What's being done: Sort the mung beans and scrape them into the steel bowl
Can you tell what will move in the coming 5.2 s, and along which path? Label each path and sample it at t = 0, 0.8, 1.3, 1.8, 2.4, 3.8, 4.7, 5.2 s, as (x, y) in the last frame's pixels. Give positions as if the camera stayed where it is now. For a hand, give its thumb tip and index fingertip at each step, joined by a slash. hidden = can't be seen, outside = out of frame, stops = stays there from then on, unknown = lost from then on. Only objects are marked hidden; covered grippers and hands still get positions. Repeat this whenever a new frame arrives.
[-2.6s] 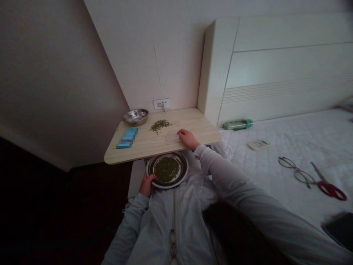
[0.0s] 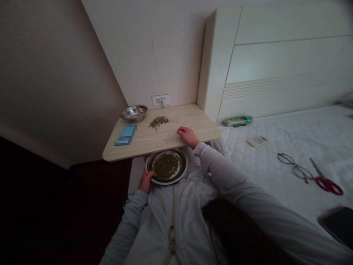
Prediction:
clear plastic scraper: (173, 135) (172, 138) (171, 140) (170, 137) (166, 138) (169, 134) (165, 135) (164, 135)
right hand: (178, 132)/(176, 134) (178, 133)/(176, 136) (176, 136)/(174, 138) (177, 135)/(175, 137) (173, 138)/(174, 138) (176, 134)/(175, 134) (171, 134)/(170, 135) (170, 134)/(169, 135)

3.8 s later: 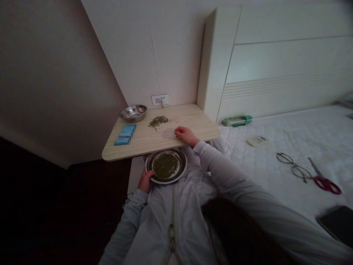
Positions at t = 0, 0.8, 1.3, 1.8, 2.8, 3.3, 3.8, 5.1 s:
clear plastic scraper: (169, 133) (164, 134) (164, 135) (163, 137) (163, 139) (163, 138) (163, 136) (176, 130)
right hand: (175, 133)/(174, 134) (171, 133)/(170, 134) (170, 133)/(169, 134) (170, 135)/(169, 136) (169, 136)/(169, 138) (170, 136)/(170, 137) (168, 138)/(170, 138) (182, 131)/(182, 132)

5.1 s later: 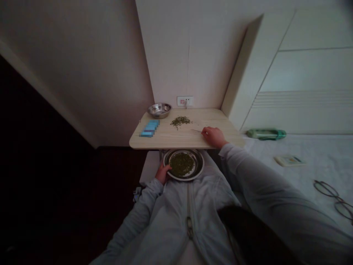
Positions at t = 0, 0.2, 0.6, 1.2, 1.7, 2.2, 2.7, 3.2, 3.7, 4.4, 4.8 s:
steel bowl of mung beans: (183, 164) (184, 164) (185, 164) (184, 164) (183, 164) (182, 164) (182, 164) (182, 164) (183, 164) (185, 163) (193, 162)
clear plastic scraper: (197, 131) (198, 128) (200, 123) (198, 126) (187, 120) (180, 122) (177, 127) (178, 131) (182, 135) (177, 136) (185, 134)
left hand: (171, 167)/(171, 158) (172, 168)/(171, 159) (172, 169)/(171, 159) (172, 169)/(171, 158) (171, 168)/(170, 156) (171, 167)/(170, 156) (171, 168)/(170, 157) (171, 167)/(170, 157) (170, 162)/(171, 161) (173, 163)/(177, 159) (179, 162)/(183, 157)
right hand: (202, 133)/(202, 134) (204, 131)/(205, 131) (204, 126)/(207, 127) (203, 129)/(204, 129) (193, 123)/(191, 122) (184, 123)/(183, 124) (183, 128)/(182, 129) (186, 133)/(184, 133) (191, 136)/(189, 136) (186, 135)/(184, 136) (193, 134)/(192, 134)

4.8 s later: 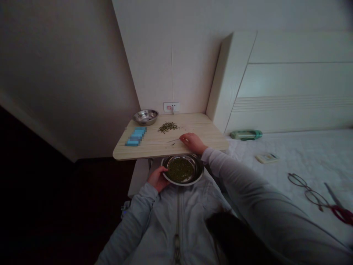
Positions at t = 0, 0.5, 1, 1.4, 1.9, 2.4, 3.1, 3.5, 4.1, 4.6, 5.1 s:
steel bowl of mung beans: (183, 169) (174, 170) (173, 171) (172, 171) (168, 171) (169, 171) (169, 170) (169, 171) (170, 172) (171, 171) (175, 170)
clear plastic scraper: (174, 141) (177, 140) (177, 143) (176, 144) (170, 143) (170, 147) (173, 144) (173, 139) (179, 137) (174, 142) (179, 142)
left hand: (169, 171)/(172, 165) (161, 172)/(163, 168) (160, 171)/(162, 169) (158, 171)/(160, 168) (153, 170)/(155, 170) unknown
right hand: (182, 140)/(180, 140) (184, 141)/(182, 140) (184, 141)/(182, 142) (184, 142)/(182, 143) (177, 142)/(175, 143) (176, 145)/(175, 146) (179, 143)/(178, 144) (179, 140)/(178, 141) (186, 137)/(184, 138) (181, 142)/(180, 143) (185, 139)/(185, 142)

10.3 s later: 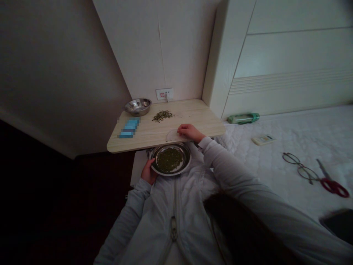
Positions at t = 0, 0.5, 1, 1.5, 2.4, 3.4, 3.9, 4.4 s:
clear plastic scraper: (172, 135) (172, 135) (169, 132) (165, 130) (180, 127) (161, 117) (158, 121) (158, 124)
right hand: (179, 131)/(179, 134) (178, 132)/(179, 135) (174, 130)/(175, 132) (171, 129)/(173, 130) (187, 129)/(188, 129) (164, 116)/(165, 118) (163, 121)/(163, 123) (166, 126)/(166, 127)

